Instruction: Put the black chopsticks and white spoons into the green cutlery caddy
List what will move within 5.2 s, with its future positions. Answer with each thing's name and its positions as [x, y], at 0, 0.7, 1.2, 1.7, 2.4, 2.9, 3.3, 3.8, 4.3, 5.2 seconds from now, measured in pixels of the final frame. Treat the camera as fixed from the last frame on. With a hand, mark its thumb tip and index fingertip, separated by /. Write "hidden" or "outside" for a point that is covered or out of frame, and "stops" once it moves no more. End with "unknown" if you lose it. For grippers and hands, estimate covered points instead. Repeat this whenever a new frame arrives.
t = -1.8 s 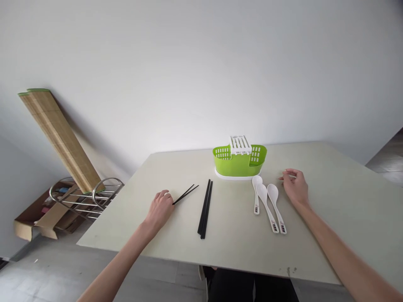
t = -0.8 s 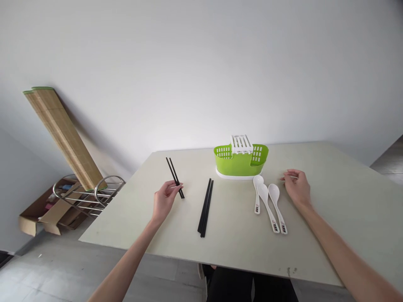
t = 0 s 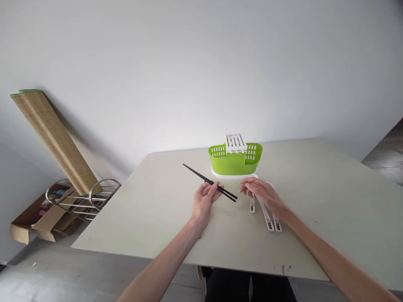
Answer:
pair of black chopsticks: [210, 182] [221, 173] [221, 172] [191, 129] [223, 137] stops
pair of black chopsticks: [200, 207] [200, 207] [200, 207] [200, 207] [200, 207] [200, 207] [200, 207] [192, 204] [177, 189] [229, 170]
left hand: [217, 184]/[214, 184] [232, 177]/[229, 178] [218, 170]/[220, 173] [188, 126]/[187, 129] [224, 137]/[221, 137] [208, 137]/[208, 136] [202, 194]/[198, 195] [197, 199]/[191, 201] [174, 192]/[174, 197] [229, 168]/[229, 169]
right hand: [247, 186]/[240, 185] [245, 183]/[242, 191] [247, 183]/[241, 185] [257, 176]/[250, 175] [260, 172]/[254, 171] [261, 172]/[256, 172] [265, 172]/[260, 171] [265, 174]/[259, 173] [265, 174]/[258, 173] [257, 183]/[243, 179]

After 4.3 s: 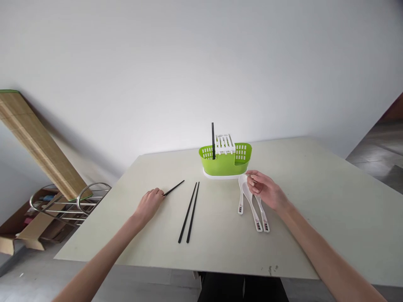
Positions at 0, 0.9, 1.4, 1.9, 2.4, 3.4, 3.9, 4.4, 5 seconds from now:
pair of black chopsticks: [167, 193] [217, 174] [217, 170] [219, 173] [187, 141] [209, 141] stops
pair of black chopsticks: [191, 212] [191, 212] [191, 212] [191, 212] [191, 212] [191, 212] [191, 212] [191, 212] [182, 214]
left hand: [164, 197]/[164, 201] [216, 172]/[218, 172] [215, 169]/[216, 170] [214, 169]/[215, 170] [187, 140]/[185, 142] [212, 141]/[209, 142] [212, 144]/[207, 145] [191, 177]/[189, 178] [187, 208]/[183, 208]
right hand: [253, 177]/[247, 175] [244, 186]/[231, 182] [242, 186]/[231, 188] [243, 186]/[230, 190] [244, 184]/[232, 179] [243, 183]/[234, 179] [242, 185]/[232, 181] [245, 184]/[236, 179] [212, 211]/[204, 205]

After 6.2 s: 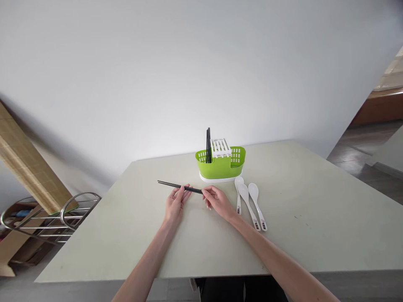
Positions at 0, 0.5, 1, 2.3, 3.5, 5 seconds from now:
pair of black chopsticks: [181, 186] [181, 189] [181, 187] [201, 144] [207, 145] hidden
white plastic spoon: [258, 206] [258, 206] [258, 206] [258, 206] [258, 206] [254, 173]
left hand: [184, 186]/[181, 190] [184, 188]/[184, 189] [183, 187]/[183, 191] [205, 148]/[201, 150] [183, 159]/[181, 163] [166, 191]/[168, 196]
right hand: [203, 190]/[202, 193] [206, 188]/[206, 192] [207, 187]/[208, 192] [199, 195]/[198, 199] [199, 199]/[198, 201] [261, 159]/[260, 155]

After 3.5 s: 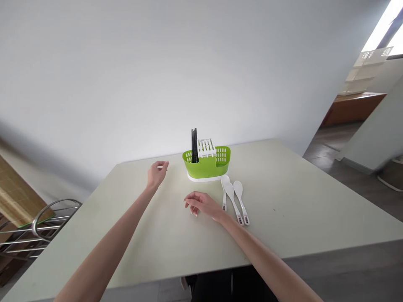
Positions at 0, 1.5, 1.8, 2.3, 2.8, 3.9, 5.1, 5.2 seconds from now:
white plastic spoon: [241, 201] [239, 173] [205, 138] [181, 157] [180, 156] [189, 157] [183, 156] [183, 156]
left hand: [170, 162]/[168, 166] [153, 195]/[156, 200] [153, 196]/[156, 201] [154, 197]/[156, 203] stops
right hand: [186, 201]/[185, 204] [244, 160]/[244, 156] [211, 120]/[213, 121] [179, 150]/[181, 151] [179, 161]/[179, 157] [218, 184]/[219, 187] [180, 159]/[180, 158] [180, 158]/[182, 160]

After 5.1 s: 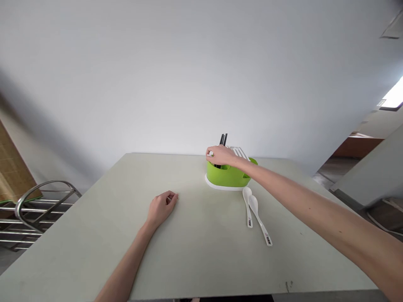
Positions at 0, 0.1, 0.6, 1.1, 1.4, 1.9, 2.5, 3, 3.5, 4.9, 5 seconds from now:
white plastic spoon: [259, 219] [259, 219] [259, 219] [259, 219] [259, 219] [256, 213] [230, 139] [210, 150] [210, 156] [212, 158] [212, 158]
white plastic spoon: [248, 207] [248, 207] [248, 207] [248, 207] [248, 207] [248, 207] [248, 207] [248, 207] [248, 207] [235, 213] [229, 212]
right hand: [209, 158]/[207, 158] [208, 157]/[209, 159] [205, 153]/[207, 160] [226, 172]/[226, 176] [258, 201]/[263, 200] [252, 198]/[257, 202] [235, 124]/[234, 127] [214, 152]/[209, 147] [210, 160]/[209, 153] [234, 198]/[239, 203] [231, 194]/[235, 200]

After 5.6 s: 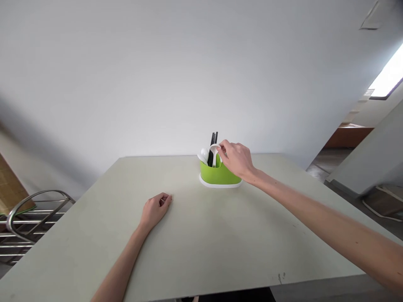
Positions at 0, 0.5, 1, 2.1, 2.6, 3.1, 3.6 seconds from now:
white plastic spoon: [215, 154] [209, 163] [255, 154] stops
green cutlery caddy: [222, 171] [222, 171] [225, 170] [264, 161] stops
left hand: [171, 197]/[170, 204] [171, 197]/[170, 204] [171, 197]/[170, 204] [171, 196]/[169, 203] [174, 214]/[170, 214] [177, 239]/[178, 214] [177, 239]/[176, 214]
right hand: [219, 148]/[219, 150] [212, 163]/[211, 165] [224, 167]/[220, 154] [265, 194]/[263, 175] [259, 221]/[253, 201] [261, 219]/[257, 198] [257, 216]/[254, 196]

